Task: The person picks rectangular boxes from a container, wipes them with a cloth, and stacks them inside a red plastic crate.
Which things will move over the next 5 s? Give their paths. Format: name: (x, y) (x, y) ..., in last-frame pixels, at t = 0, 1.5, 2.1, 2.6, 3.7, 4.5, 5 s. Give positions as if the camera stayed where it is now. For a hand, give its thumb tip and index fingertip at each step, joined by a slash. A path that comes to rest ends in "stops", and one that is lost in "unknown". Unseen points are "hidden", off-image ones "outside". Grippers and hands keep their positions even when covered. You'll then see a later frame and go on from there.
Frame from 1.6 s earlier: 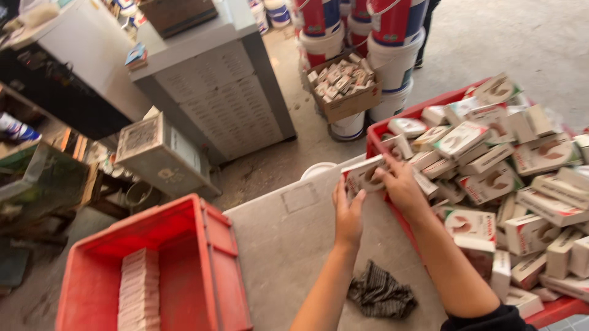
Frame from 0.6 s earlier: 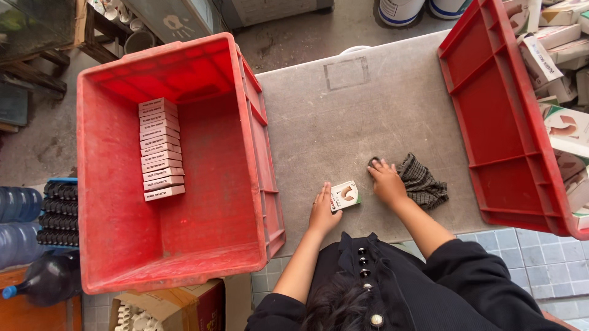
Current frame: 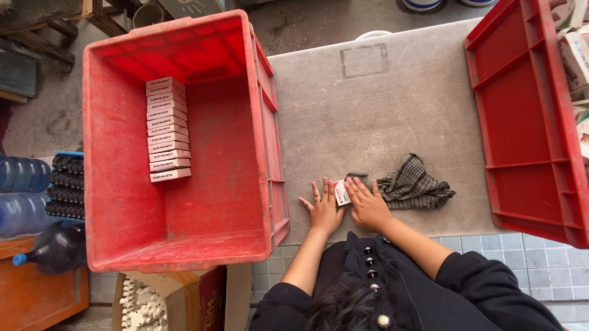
small white printed carton: (346, 191) (349, 190) (349, 189) (349, 188) (344, 179) stops
left hand: (347, 211)/(332, 182) (347, 210)/(333, 184) (349, 210)/(333, 183) (348, 211)/(333, 184) (338, 188)/(330, 175) (338, 189)/(330, 170) (340, 189)/(333, 170)
right hand: (351, 212)/(339, 183) (338, 210)/(338, 183) (346, 206)/(346, 177) (348, 204)/(353, 176) (356, 199)/(344, 172) (361, 200)/(336, 177) (377, 192)/(353, 168)

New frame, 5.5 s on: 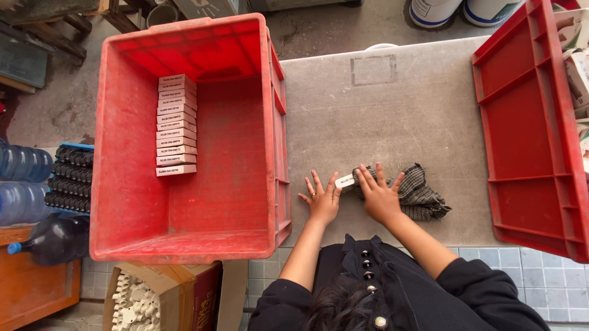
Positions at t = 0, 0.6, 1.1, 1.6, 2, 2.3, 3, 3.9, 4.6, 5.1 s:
small white printed carton: (349, 180) (348, 188) (347, 187) (348, 186) (354, 178) (347, 186) (341, 187) (339, 183) (348, 193) (349, 192)
left hand: (342, 190)/(338, 174) (342, 189)/(327, 176) (348, 212)/(331, 184) (348, 212)/(332, 183) (346, 213)/(331, 183) (349, 211)/(333, 186) (343, 195)/(331, 177) (343, 194)/(336, 182) (342, 187)/(335, 184) (341, 212)/(339, 182)
right hand: (373, 199)/(355, 172) (347, 196)/(349, 170) (353, 209)/(345, 185) (357, 213)/(349, 187) (339, 210)/(330, 188) (352, 199)/(348, 177) (357, 202)/(337, 178) (358, 198)/(337, 175) (361, 182)/(347, 165) (375, 214)/(358, 195)

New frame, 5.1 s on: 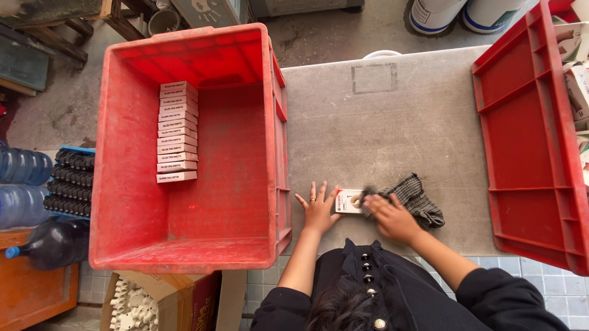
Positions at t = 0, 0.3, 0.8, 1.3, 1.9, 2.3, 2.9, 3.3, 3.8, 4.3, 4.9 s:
small white printed carton: (350, 200) (351, 202) (359, 201) (343, 185) (190, 202) (153, 200) (169, 185) (169, 183) (173, 183) (179, 183) (179, 183)
left hand: (342, 220)/(340, 190) (349, 223)/(338, 194) (353, 209)/(354, 222) (332, 211)/(319, 181) (207, 213)/(174, 206) (139, 191)/(135, 188) (162, 180)/(163, 186) (165, 180)/(163, 183) (163, 180)/(164, 185) (178, 133)/(184, 129) (498, 95)/(471, 94)
right hand: (375, 223)/(359, 204) (386, 216)/(381, 193) (374, 187)/(371, 192) (365, 204)/(376, 179) (220, 203)/(203, 194) (156, 190)/(162, 195) (168, 195)/(181, 176) (162, 191)/(181, 169) (171, 167)/(194, 160) (201, 134)/(208, 130) (541, 152)/(537, 141)

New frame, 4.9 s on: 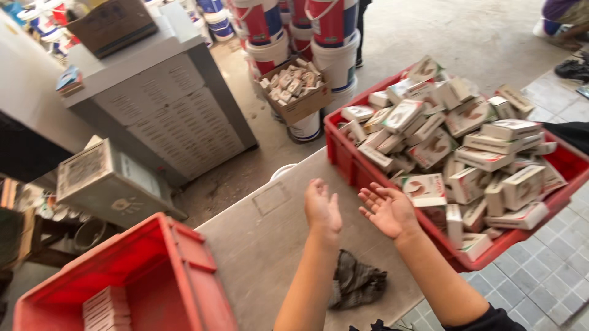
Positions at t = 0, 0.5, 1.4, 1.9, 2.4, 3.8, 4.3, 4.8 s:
small white printed carton: (375, 157) (374, 157) (323, 231) (303, 301) (298, 297) (292, 301) (292, 291) (300, 304)
dark checked cloth: (355, 280) (355, 280) (355, 280) (355, 280) (355, 280) (355, 280) (355, 280) (364, 270)
left hand: (319, 182)/(314, 185) (359, 130)/(351, 142) (314, 254)/(299, 240) (289, 312)/(283, 305) (285, 309)/(279, 305) (305, 314)/(268, 292) (283, 305)/(272, 289) (311, 325)/(284, 299)
right hand: (377, 196)/(373, 189) (400, 164)/(393, 175) (335, 250)/(340, 228) (311, 295)/(317, 287) (309, 292)/(310, 280) (305, 295)/(298, 288) (301, 287)/(304, 274) (322, 294)/(315, 277)

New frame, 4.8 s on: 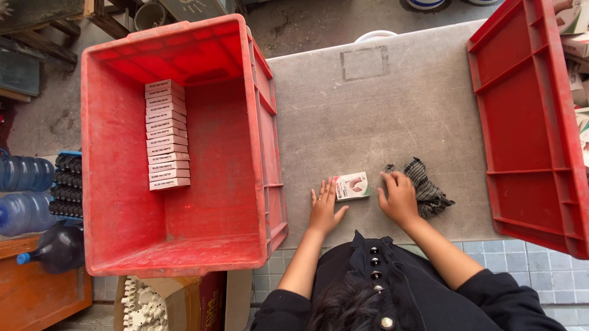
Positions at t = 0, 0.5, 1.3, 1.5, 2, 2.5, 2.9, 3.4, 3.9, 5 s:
dark checked cloth: (424, 188) (420, 186) (407, 182) (444, 192) (439, 193) (423, 191) (426, 190) stops
right hand: (376, 189)/(378, 171) (380, 181)/(370, 175) (399, 195)/(389, 183) (450, 187)/(444, 176) (373, 182)/(374, 173) (345, 209)/(339, 184) (342, 211)/(334, 187) (356, 204)/(344, 180) (368, 205)/(353, 180) (355, 205)/(340, 180)

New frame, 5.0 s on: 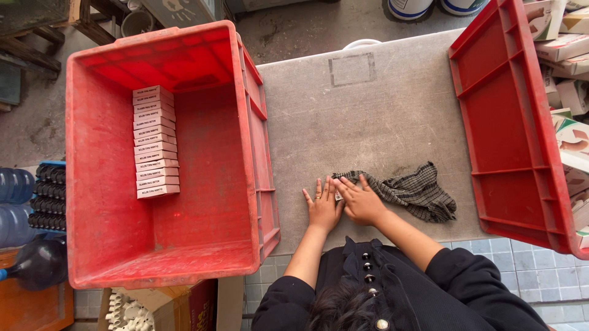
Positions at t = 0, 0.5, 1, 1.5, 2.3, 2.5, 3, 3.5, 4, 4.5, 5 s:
small white printed carton: (342, 191) (346, 186) (349, 187) (343, 184) (343, 177) (340, 177) (337, 174) (352, 170) (350, 172) (347, 174) (353, 170)
left hand: (347, 203)/(335, 181) (346, 206)/(334, 180) (347, 207)/(335, 180) (343, 192)/(328, 177) (333, 180)/(331, 166) (342, 187)/(330, 168) (339, 182)/(332, 165) (337, 182)/(334, 172) (341, 182)/(345, 169) stops
right hand: (345, 209)/(331, 184) (357, 226)/(338, 199) (366, 194)/(355, 185) (355, 192)/(347, 186) (354, 175)/(350, 167) (347, 185)/(340, 172) (336, 189)/(329, 175) (342, 196)/(327, 177) (360, 189)/(345, 169) (361, 193)/(350, 168) (346, 206)/(331, 181)

